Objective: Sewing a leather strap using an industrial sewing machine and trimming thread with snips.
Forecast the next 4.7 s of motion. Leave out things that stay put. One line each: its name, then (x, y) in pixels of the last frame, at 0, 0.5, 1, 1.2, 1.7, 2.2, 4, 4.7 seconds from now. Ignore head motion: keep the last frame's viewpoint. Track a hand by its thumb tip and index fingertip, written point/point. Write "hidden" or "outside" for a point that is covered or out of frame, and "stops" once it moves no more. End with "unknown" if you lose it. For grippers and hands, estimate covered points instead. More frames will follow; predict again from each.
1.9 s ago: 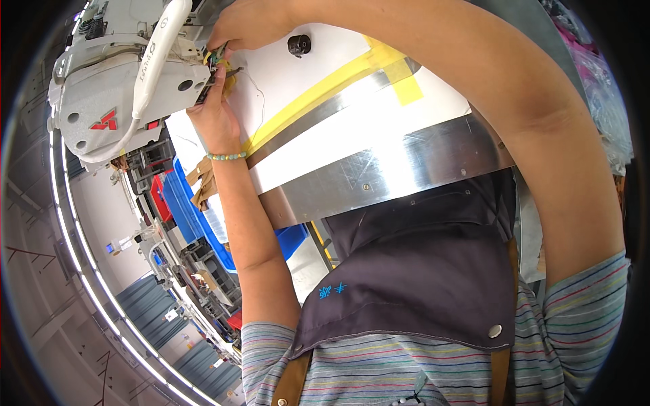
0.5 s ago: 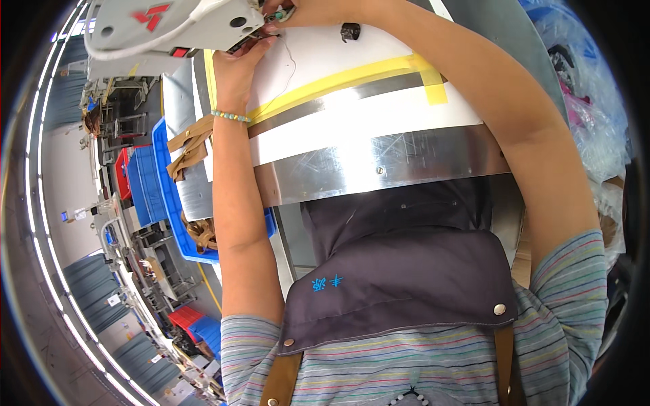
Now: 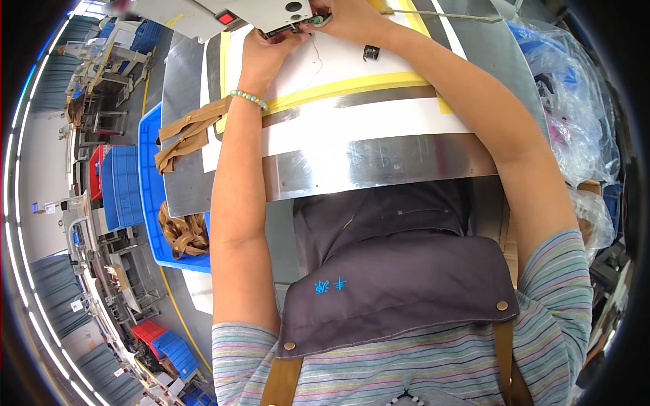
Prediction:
green-handled thread snips: (319, 19) (332, 14) (341, 14) (339, 18) (352, 5) (340, 7) (295, 25) (294, 25)
left hand: (304, 37)/(299, 24) (311, 32)/(303, 25) (311, 36)/(297, 30) (311, 35)/(300, 29) (310, 36)/(304, 20) (312, 25)/(305, 17) (271, 43)/(253, 19) (276, 44)/(252, 21)
right hand: (306, 23)/(312, 17) (313, 22)/(317, 17) (319, 25)/(327, 16) (323, 26)/(327, 19) (331, 19)/(331, 8) (316, 19)/(321, 8) (309, 21)/(303, 18) (307, 21)/(299, 19)

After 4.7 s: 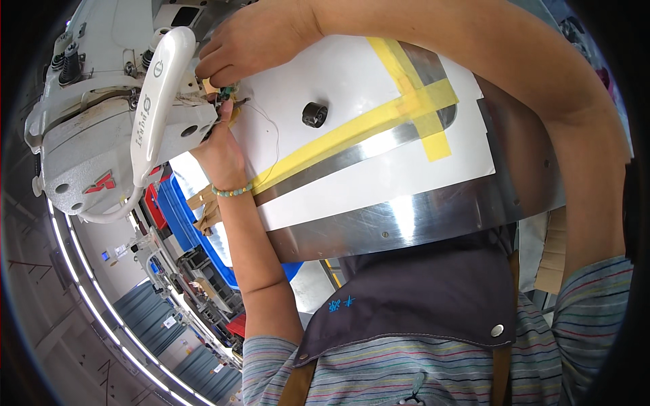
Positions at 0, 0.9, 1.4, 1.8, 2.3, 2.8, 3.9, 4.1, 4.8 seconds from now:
green-handled thread snips: (227, 91) (225, 93) (230, 80) (218, 90) (214, 91) (216, 87) (222, 92) stops
right hand: (236, 80)/(230, 77) (238, 77)/(235, 73) (244, 65)/(238, 64) (232, 71)/(225, 72) (228, 77)/(212, 82) (230, 66)/(216, 66) (229, 79)/(223, 74) (227, 80)/(222, 74) (224, 91)/(221, 87)

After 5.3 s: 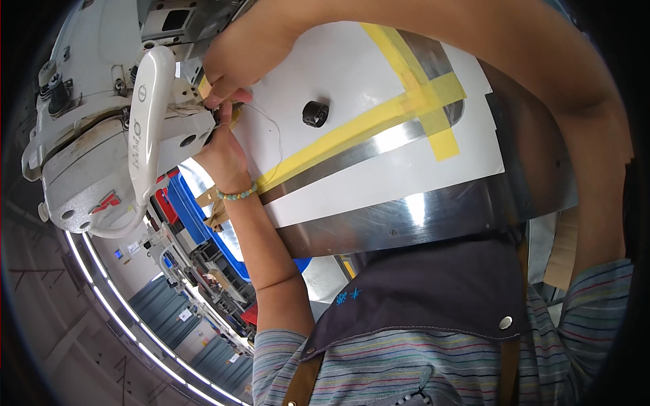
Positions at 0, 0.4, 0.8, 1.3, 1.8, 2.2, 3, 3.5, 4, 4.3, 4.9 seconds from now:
green-handled thread snips: (230, 90) (236, 84) (238, 83) (234, 74) (231, 64) (222, 86) (223, 98) stops
left hand: (227, 111)/(196, 93) (228, 110)/(198, 94) (225, 113)/(192, 93) (235, 116)/(213, 98) (235, 108)/(219, 96) (223, 109)/(200, 100) (225, 112)/(193, 101) stops
right hand: (238, 101)/(242, 94) (246, 109)/(251, 104) (248, 100)/(254, 95) (243, 84)/(247, 77) (243, 71)/(245, 63) (241, 69)/(240, 62) (234, 78)/(224, 77) (233, 79)/(225, 80) stops

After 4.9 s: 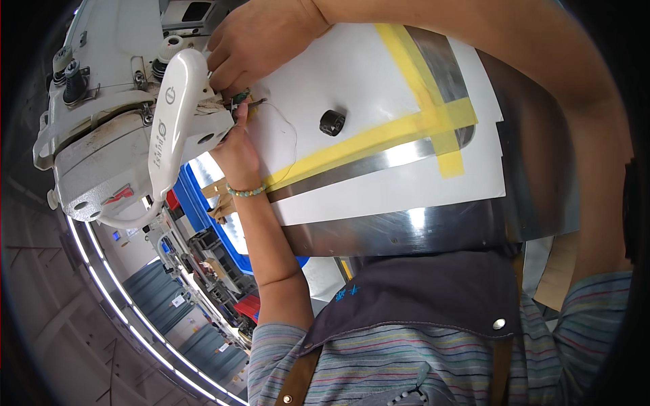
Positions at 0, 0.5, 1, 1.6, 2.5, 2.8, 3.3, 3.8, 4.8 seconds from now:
green-handled thread snips: (240, 97) (242, 101) (242, 103) (296, 51) outside (437, 6) (430, 6) (430, 6) hidden
thin brown sewing thread: (295, 132) (295, 132) (295, 132) (295, 132) (287, 103) (284, 94) (284, 126) (288, 120) (281, 229)
left hand: (240, 107)/(209, 93) (241, 113)/(211, 99) (245, 117)/(213, 102) (250, 124)/(222, 106) (306, 102)/(287, 95) (299, 65)/(295, 74) (280, 96)/(282, 92) (312, 107)/(313, 103) (290, 183)/(289, 182)
right hand: (249, 78)/(242, 80) (253, 84)/(249, 83) (252, 83)/(244, 83) (260, 88)/(257, 86) outside (469, 16)/(422, 14) (298, 50)/(296, 40) (293, 69)/(293, 53) (406, 7)/outside

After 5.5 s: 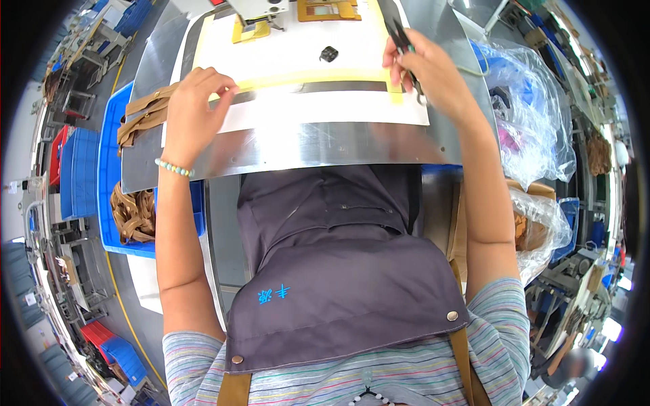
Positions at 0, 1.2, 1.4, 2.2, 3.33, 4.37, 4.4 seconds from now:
green-handled thread snips: (406, 55) (330, 20) (310, 20) (293, 24) (285, 29) (293, 28) (293, 28)
thin brown sewing thread: (242, 85) (279, 31) hidden hidden hidden hidden hidden
left hand: (230, 88)/(229, 86) (269, 39)/(265, 37) (266, 36)/(261, 32) (261, 30)/(256, 31) stops
right hand: (403, 59)/(383, 49) outside/(313, 8) (292, 14)/(300, 28) (276, 22)/(275, 32) (272, 28)/(266, 36) (273, 20)/(280, 27) (273, 20)/(280, 27)

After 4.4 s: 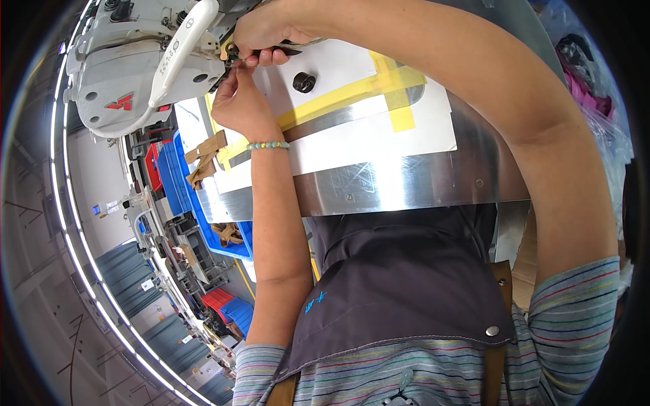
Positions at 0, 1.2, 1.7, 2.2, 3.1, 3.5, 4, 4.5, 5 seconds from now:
green-handled thread snips: (268, 50) (272, 48) hidden hidden (290, 55) (279, 57) (264, 59) stops
left hand: (239, 66)/(239, 64) (240, 68)/(241, 64) (241, 64)/(240, 63) (241, 64)/(241, 63) (239, 66)/(240, 63) (241, 64)/(241, 63) (241, 64)/(254, 66) (235, 65)/(247, 68) (237, 66)/(242, 66)
right hand: (242, 57)/(248, 65) (245, 56)/(252, 67) (245, 66)/(245, 68) (244, 76)/(250, 80) (240, 66)/(247, 70) (250, 65)/(239, 56) (238, 62)/(243, 71) (237, 63)/(244, 73) (239, 64)/(244, 76)

